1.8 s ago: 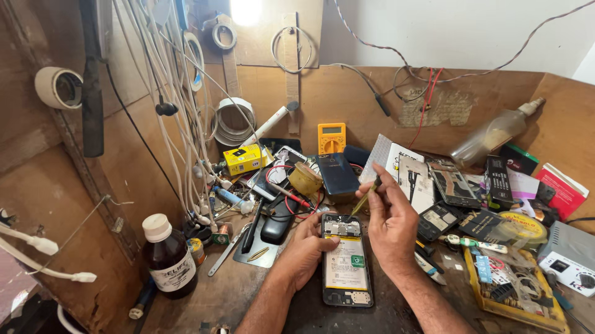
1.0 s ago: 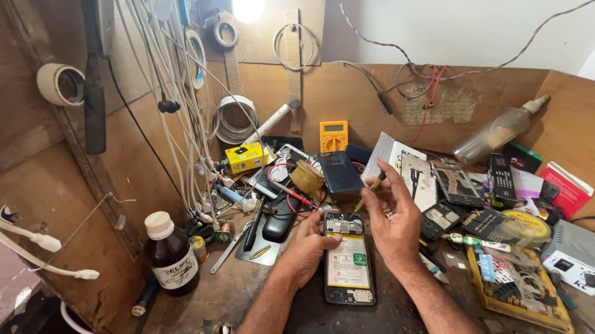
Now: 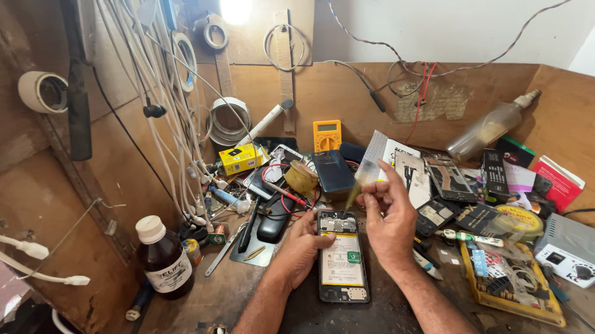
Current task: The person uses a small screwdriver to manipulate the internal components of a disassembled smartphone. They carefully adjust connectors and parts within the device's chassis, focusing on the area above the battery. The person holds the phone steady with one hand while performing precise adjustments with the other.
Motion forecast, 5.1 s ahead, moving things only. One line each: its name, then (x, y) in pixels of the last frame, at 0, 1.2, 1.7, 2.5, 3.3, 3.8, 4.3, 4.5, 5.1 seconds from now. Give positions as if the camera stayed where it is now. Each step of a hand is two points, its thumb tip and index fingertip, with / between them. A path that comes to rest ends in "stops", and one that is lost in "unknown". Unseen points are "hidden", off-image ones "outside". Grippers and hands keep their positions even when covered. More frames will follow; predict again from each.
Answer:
opened smartphone with exposed battery: (342, 257) (313, 268) (313, 277) (337, 269) (340, 266) (341, 261) (344, 251) stops
small yellow-green screwdriver: (356, 188) (314, 215) (330, 210) (364, 199) (356, 201) (357, 192) stops
left hand: (335, 238)/(333, 211) (301, 248)/(308, 227) (305, 257)/(311, 235) (330, 249)/(333, 225) (331, 246)/(334, 224) (332, 241)/(333, 221) (333, 232)/(336, 209) (335, 231)/(334, 209) (336, 232)/(341, 209)
right hand: (365, 195)/(377, 164) (322, 214)/(320, 210) (332, 210)/(329, 203) (354, 208)/(375, 170) (345, 209)/(360, 176) (347, 195)/(360, 165) (347, 192)/(357, 167) (354, 191)/(363, 161) (345, 190)/(360, 160)

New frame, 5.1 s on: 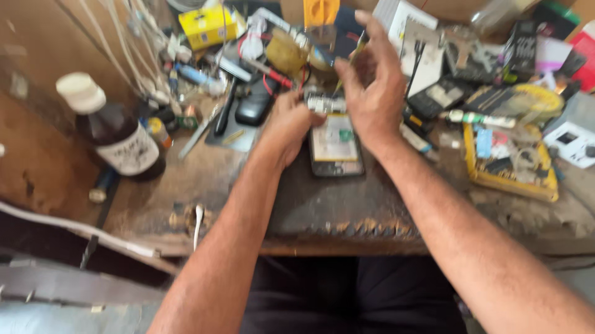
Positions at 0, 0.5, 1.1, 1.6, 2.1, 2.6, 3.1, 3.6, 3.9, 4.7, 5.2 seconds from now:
small yellow-green screwdriver: (352, 60) (346, 69) (348, 65) (348, 66) (347, 70) (350, 66) (350, 63) (348, 68) (310, 72) (310, 63) (380, 37)
left hand: (327, 114)/(334, 89) (332, 108)/(334, 90) (327, 115)/(323, 91) (325, 119)/(323, 96) (323, 121)/(317, 99) (322, 123)/(315, 97) (322, 122)/(312, 98) (323, 121)/(318, 98) (322, 122)/(317, 97) (328, 120)/(322, 98) (323, 103)/(321, 85)
right hand: (340, 59)/(363, 11) (338, 52)/(343, 45) (337, 63)/(354, 22) (338, 66)/(354, 25) (340, 62)/(351, 21) (343, 60)/(361, 16) (336, 70)/(359, 20) (342, 70)/(363, 23) (358, 71)/(365, 47) (306, 84)/(324, 91) (389, 51)/(377, 58)

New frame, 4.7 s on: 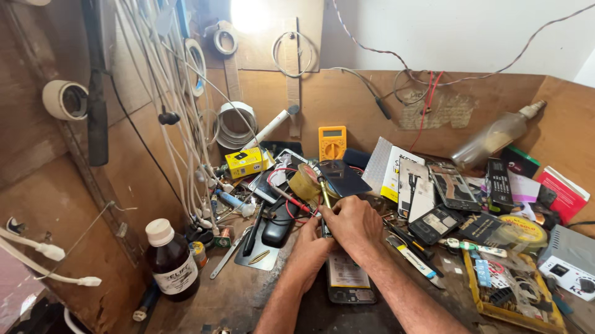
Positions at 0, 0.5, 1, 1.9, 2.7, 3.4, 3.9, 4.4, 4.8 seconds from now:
opened smartphone with exposed battery: (348, 263) (339, 254) (330, 247) (312, 234) (328, 249) (331, 248) (337, 232) stops
small yellow-green screwdriver: (324, 190) (381, 176) (398, 173) (403, 175) (408, 194) (398, 196) (401, 201) (397, 202) (395, 203)
left hand: (341, 239)/(334, 218) (336, 224)/(334, 207) (343, 229)/(343, 214) (320, 215)/(327, 189) (324, 230)/(326, 205) (327, 228)/(327, 201) (328, 216)/(322, 190) stops
right hand: (321, 207)/(336, 212) (389, 188)/(380, 191) (407, 193)/(391, 197) (404, 194)/(391, 196) (396, 199)/(385, 204) (384, 201)/(383, 208) (392, 200)/(388, 201) (390, 202)/(386, 202) (388, 202)/(384, 205)

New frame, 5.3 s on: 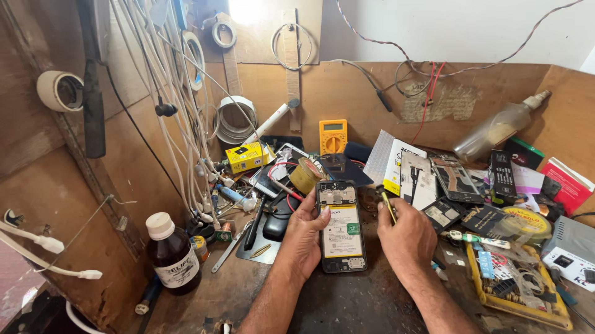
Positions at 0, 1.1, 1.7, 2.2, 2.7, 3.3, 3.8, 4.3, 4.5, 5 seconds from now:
opened smartphone with exposed battery: (340, 227) (338, 217) (341, 217) (343, 217) (341, 214) (339, 211) stops
small yellow-green screwdriver: (390, 208) (374, 214) (374, 214) (374, 214) (374, 214) (374, 214) (374, 214) (374, 214) (374, 214) hidden
left hand: (331, 210)/(326, 184) (321, 193)/(326, 187) (334, 199)/(321, 182) (335, 197)/(322, 181) (336, 197)/(321, 181) (332, 196)/(316, 182) (319, 191)/(320, 181) (322, 189)/(320, 183) stops
right hand: (382, 209)/(389, 209) (364, 231)/(355, 226) (364, 254)/(359, 215) (364, 254)/(357, 208) (365, 248)/(361, 208) (359, 240)/(354, 208) (355, 241)/(352, 223) (351, 240)/(351, 227) (352, 236)/(352, 225) (352, 230)/(357, 226)

